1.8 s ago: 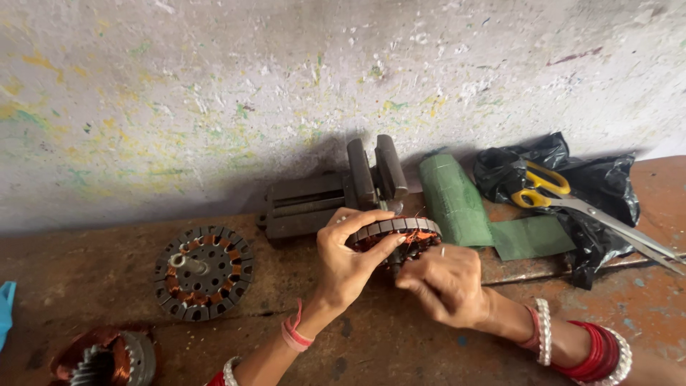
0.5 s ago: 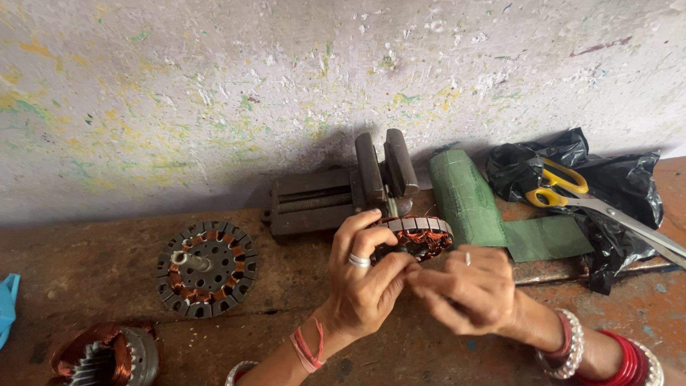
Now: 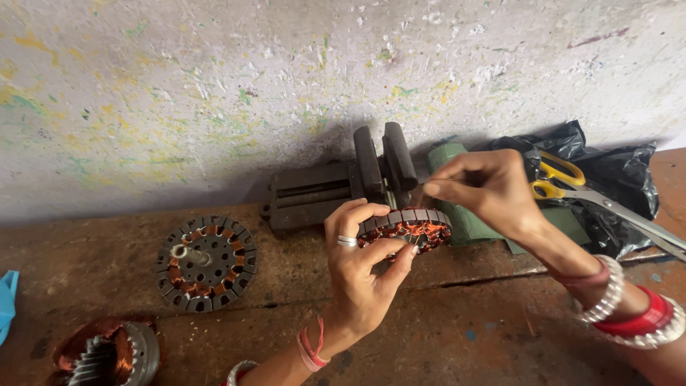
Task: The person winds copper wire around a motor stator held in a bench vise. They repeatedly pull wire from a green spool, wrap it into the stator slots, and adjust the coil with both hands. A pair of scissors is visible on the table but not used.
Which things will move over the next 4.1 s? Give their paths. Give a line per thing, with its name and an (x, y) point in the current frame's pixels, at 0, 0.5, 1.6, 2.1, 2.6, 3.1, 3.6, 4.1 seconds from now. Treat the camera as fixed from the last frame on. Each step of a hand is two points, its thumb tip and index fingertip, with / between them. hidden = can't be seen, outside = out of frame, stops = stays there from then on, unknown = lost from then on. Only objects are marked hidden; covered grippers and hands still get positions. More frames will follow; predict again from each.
thin copper wire: (420, 198) (407, 203) (437, 201) (440, 255) (413, 291) (415, 228) (402, 205) (408, 211)
left hand: (411, 251)/(403, 251) (410, 253)/(398, 251) (397, 253)/(394, 194) (390, 258)/(396, 213) (384, 267)/(398, 220) (429, 265)/(413, 257) (409, 251)/(401, 247) (407, 256)/(417, 234)
right hand: (434, 188)/(433, 183) (412, 198)/(421, 200) (448, 194)/(450, 195) (468, 261)/(446, 257) (438, 308)/(422, 305) (431, 233)/(416, 227) (410, 202)/(408, 201) (414, 207)/(413, 209)

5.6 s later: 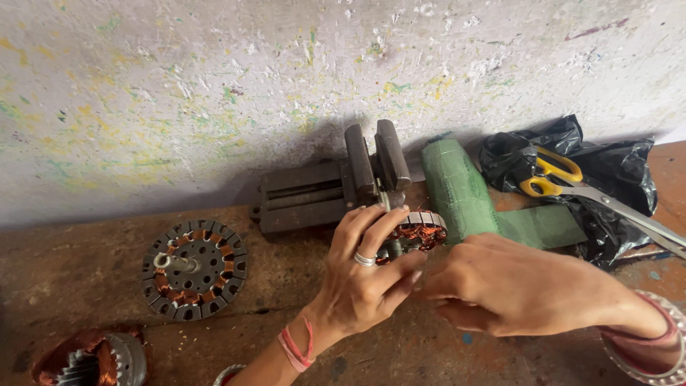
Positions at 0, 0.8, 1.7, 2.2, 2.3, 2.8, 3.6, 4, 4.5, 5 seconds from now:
thin copper wire: (417, 291) (395, 206) (396, 202) (397, 205) (396, 205) (399, 206) (404, 210) (406, 206) (445, 212) (448, 225)
left hand: (414, 275)/(417, 257) (398, 260)/(408, 234) (393, 267)/(404, 239) (390, 268)/(405, 239) (388, 267)/(403, 240) (387, 262)/(396, 228) (394, 266)/(395, 217) (376, 268)/(388, 191) (373, 264)/(396, 214) (352, 262)/(392, 214)
right hand: (452, 318)/(439, 305) (401, 202)/(399, 199) (401, 199)/(398, 202) (405, 203)/(400, 201) (404, 203)/(400, 201) (404, 203)/(400, 201) (411, 210)/(406, 206) (413, 207)/(414, 209) (453, 213)/(442, 212) (456, 231)/(448, 223)

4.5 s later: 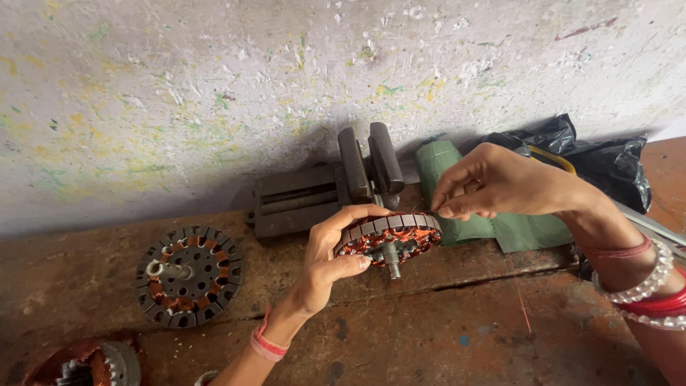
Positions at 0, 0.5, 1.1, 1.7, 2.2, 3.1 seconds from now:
thin copper wire: (435, 213) (438, 226) (409, 200) (395, 189) (389, 193) (398, 176)
left hand: (363, 267)/(386, 216) (343, 265)/(382, 216) (355, 280)/(388, 209) (369, 216)/(381, 204) (384, 199)/(378, 187) (386, 194)/(384, 188)
right hand: (443, 214)/(432, 214) (446, 232)/(438, 224) (421, 201)/(415, 198) (408, 185)/(412, 181) (399, 180)/(401, 173) (410, 161)/(408, 151)

